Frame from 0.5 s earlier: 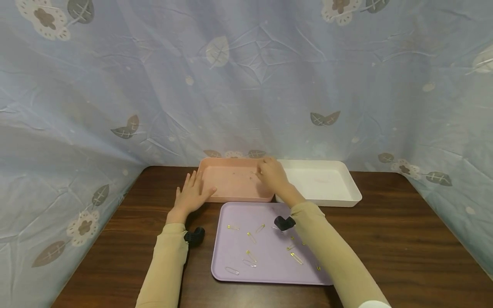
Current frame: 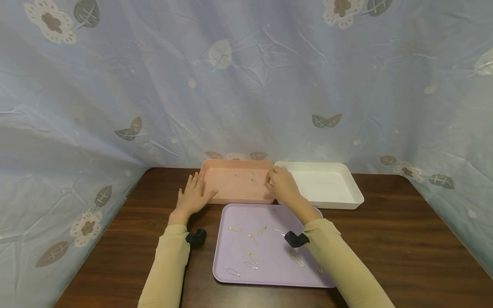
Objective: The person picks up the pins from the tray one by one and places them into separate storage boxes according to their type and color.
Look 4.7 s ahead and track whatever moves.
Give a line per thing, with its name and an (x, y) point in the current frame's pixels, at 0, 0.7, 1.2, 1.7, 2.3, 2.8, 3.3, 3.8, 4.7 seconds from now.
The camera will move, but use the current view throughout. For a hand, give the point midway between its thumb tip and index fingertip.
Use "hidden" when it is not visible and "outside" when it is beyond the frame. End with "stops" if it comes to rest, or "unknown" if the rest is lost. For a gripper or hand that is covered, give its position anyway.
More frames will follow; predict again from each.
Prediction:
silver safety pin: hidden (275, 212) (275, 212) (275, 212) (275, 212) (275, 212) (273, 216) (273, 213) (266, 202)
right hand: (266, 184) (277, 197) (280, 204) (280, 211) (279, 216) (279, 216) (279, 218) (278, 218) (268, 205)

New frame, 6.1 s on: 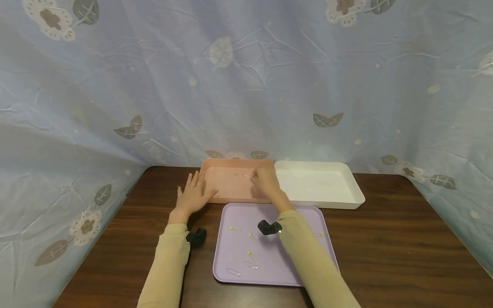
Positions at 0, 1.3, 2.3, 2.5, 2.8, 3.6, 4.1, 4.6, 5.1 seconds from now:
silver safety pin: (248, 176) hidden (226, 180) stops
right hand: (253, 178) (231, 172) (241, 175) (244, 177) (248, 181) (268, 190) (273, 199) (275, 212) (280, 220)

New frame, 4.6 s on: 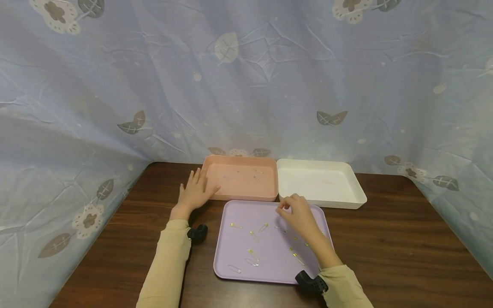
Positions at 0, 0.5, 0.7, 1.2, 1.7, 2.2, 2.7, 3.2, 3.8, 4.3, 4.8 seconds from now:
silver safety pin: (281, 229) (281, 229) (281, 229) (283, 231) (277, 237) (272, 240) (271, 241) (270, 239) (269, 225) hidden hidden
right hand: (276, 210) (282, 218) (287, 222) (284, 229) (272, 231) (276, 233) (275, 237) (277, 238) (274, 226) (267, 213) (260, 194)

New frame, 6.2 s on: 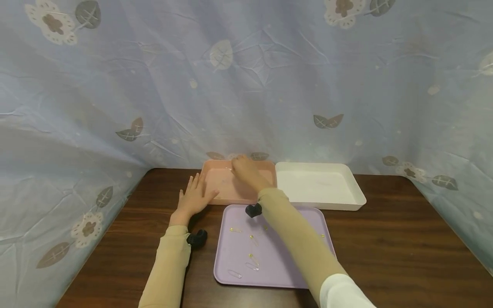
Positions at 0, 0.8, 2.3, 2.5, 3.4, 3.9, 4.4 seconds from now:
right hand: (234, 169) (229, 166) (249, 184) (252, 188) (260, 216) (256, 237) (250, 262)

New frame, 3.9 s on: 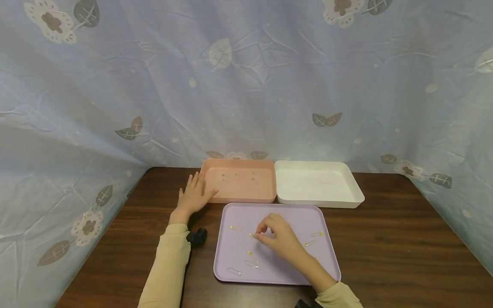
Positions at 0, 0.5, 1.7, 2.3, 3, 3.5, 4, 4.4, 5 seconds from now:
silver safety pin: (252, 264) (252, 264) (251, 261) (251, 260) (246, 253) (245, 237) (243, 218) (243, 199) (239, 183)
right hand: (256, 235) (250, 259) (255, 260) (257, 260) (252, 253) (250, 237) (248, 218) (248, 201) (244, 184)

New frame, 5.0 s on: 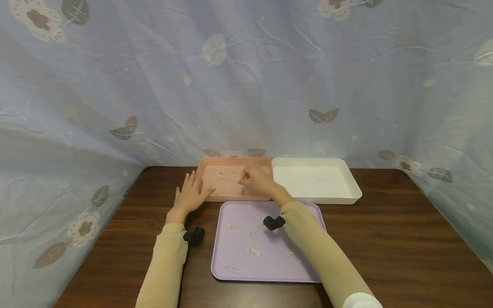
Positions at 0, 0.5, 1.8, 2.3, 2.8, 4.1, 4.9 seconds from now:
right hand: (241, 182) (235, 176) (237, 174) (238, 185) (239, 199) (231, 252) (232, 268)

